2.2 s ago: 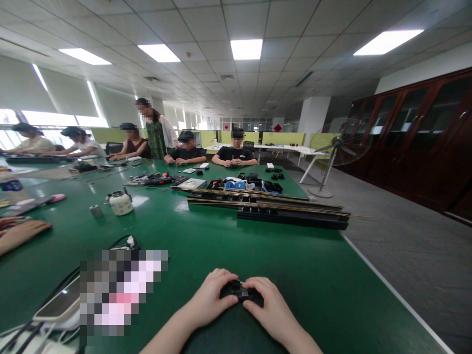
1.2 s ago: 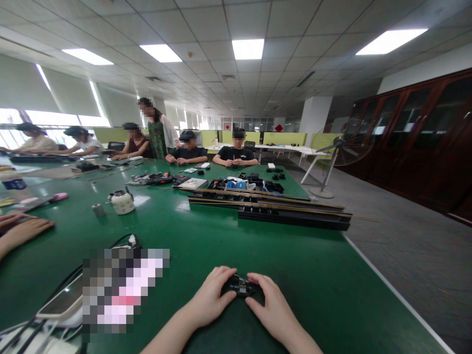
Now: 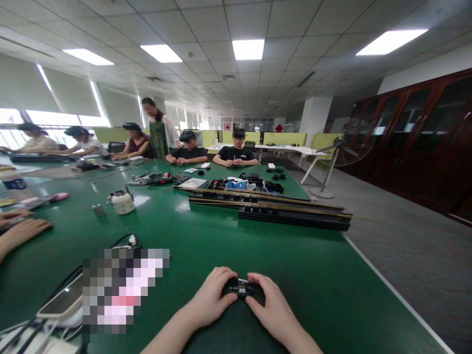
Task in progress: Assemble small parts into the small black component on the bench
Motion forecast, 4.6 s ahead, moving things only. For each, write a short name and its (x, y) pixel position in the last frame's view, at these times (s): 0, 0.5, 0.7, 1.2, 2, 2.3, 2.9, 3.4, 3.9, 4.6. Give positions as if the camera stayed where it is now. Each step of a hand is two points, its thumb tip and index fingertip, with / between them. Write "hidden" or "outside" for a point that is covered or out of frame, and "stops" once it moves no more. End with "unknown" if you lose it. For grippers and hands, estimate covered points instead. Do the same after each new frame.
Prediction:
small grey scroll wheel: (242, 283) (242, 283) (242, 283) (242, 283) (242, 283) (244, 286) (245, 285) (253, 278) (260, 271) (264, 268)
right hand: (251, 298)/(247, 277) (251, 289)/(247, 276) (251, 287)/(248, 276) (252, 287)/(248, 276) (252, 288)/(248, 275) (246, 303)/(243, 293) (248, 295)/(245, 291) (254, 282)/(252, 277) (259, 274)/(258, 268) (267, 268)/(265, 263)

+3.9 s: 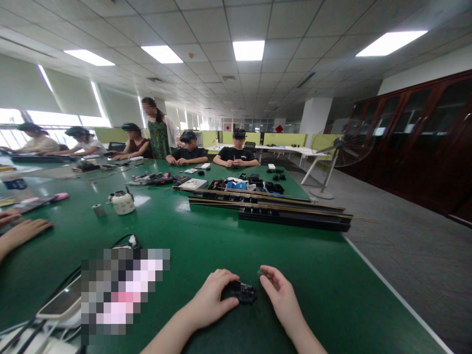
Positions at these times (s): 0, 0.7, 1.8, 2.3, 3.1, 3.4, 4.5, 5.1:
small grey scroll wheel: (260, 272) (265, 269) (254, 276) (242, 286) (237, 284) stops
left hand: (236, 302)/(241, 283) (235, 302)/(240, 283) (235, 301)/(240, 283) (237, 301)/(240, 284) (228, 300)/(235, 278) (231, 301)/(236, 274) (229, 301)/(234, 277) (228, 306)/(233, 273)
right hand: (260, 275)/(259, 269) (268, 269)/(265, 264) (255, 278)/(253, 271) (243, 301)/(239, 294) (242, 305)/(236, 285) stops

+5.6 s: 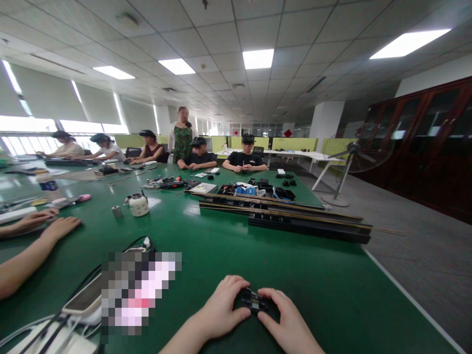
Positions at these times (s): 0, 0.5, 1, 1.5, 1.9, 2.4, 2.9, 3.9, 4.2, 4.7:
small grey scroll wheel: (254, 295) (254, 295) (254, 295) (255, 297) (255, 299) (257, 299) (257, 298) (278, 283) (283, 280) (288, 277)
right hand: (263, 314)/(258, 295) (264, 312)/(258, 296) (265, 309)/(258, 297) (258, 317)/(253, 302) (259, 315)/(255, 307) (263, 319)/(258, 310) (263, 318)/(258, 310) (279, 285)/(277, 280) (286, 282)/(283, 276) (292, 278)/(288, 274)

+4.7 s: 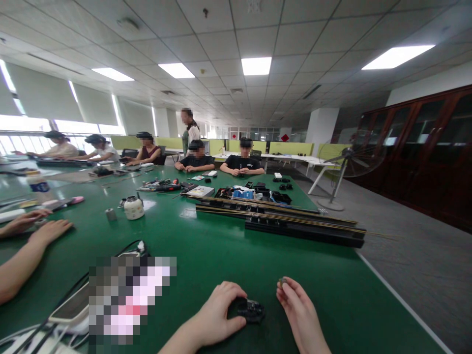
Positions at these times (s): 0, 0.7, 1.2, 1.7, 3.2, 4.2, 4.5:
small grey scroll wheel: (282, 281) (282, 281) (281, 280) (278, 281) (255, 299) (250, 304) (251, 306)
right hand: (285, 282)/(282, 278) (285, 283)/(284, 278) (285, 281)/(282, 277) (282, 282)/(281, 278) (257, 304)/(255, 294) (257, 324)/(252, 301) (257, 324)/(253, 301)

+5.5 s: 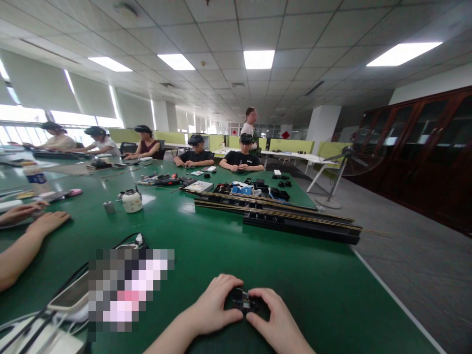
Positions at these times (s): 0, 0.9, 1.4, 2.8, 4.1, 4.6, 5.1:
small grey scroll wheel: (246, 296) (247, 298) (255, 292) (275, 277) (268, 279) (254, 295) (250, 297)
left hand: (240, 317)/(245, 289) (240, 314)/(245, 296) (241, 314)/(247, 296) (239, 314)/(247, 295) (239, 313)/(248, 294) (240, 313)/(248, 295) (244, 314)/(250, 298)
right hand: (251, 315)/(247, 298) (249, 315)/(246, 307) (257, 298)/(255, 292) (280, 279)/(275, 273) (269, 284)/(268, 277) (257, 300)/(255, 292) (253, 313)/(249, 304)

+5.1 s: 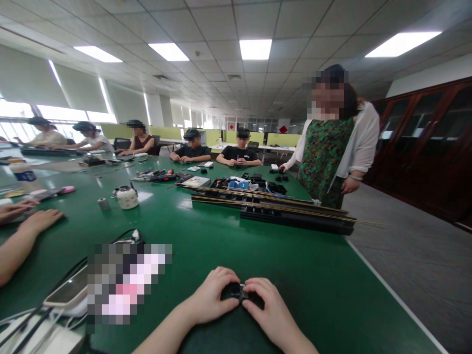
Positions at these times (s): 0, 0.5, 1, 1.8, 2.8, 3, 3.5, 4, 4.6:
right hand: (245, 301)/(242, 293) (246, 303)/(240, 294) (250, 307)/(245, 284) (250, 304)/(245, 282) (249, 302)/(245, 281) (249, 301)/(245, 281) (247, 300)/(243, 287) (246, 305)/(244, 297) (251, 293)/(249, 286)

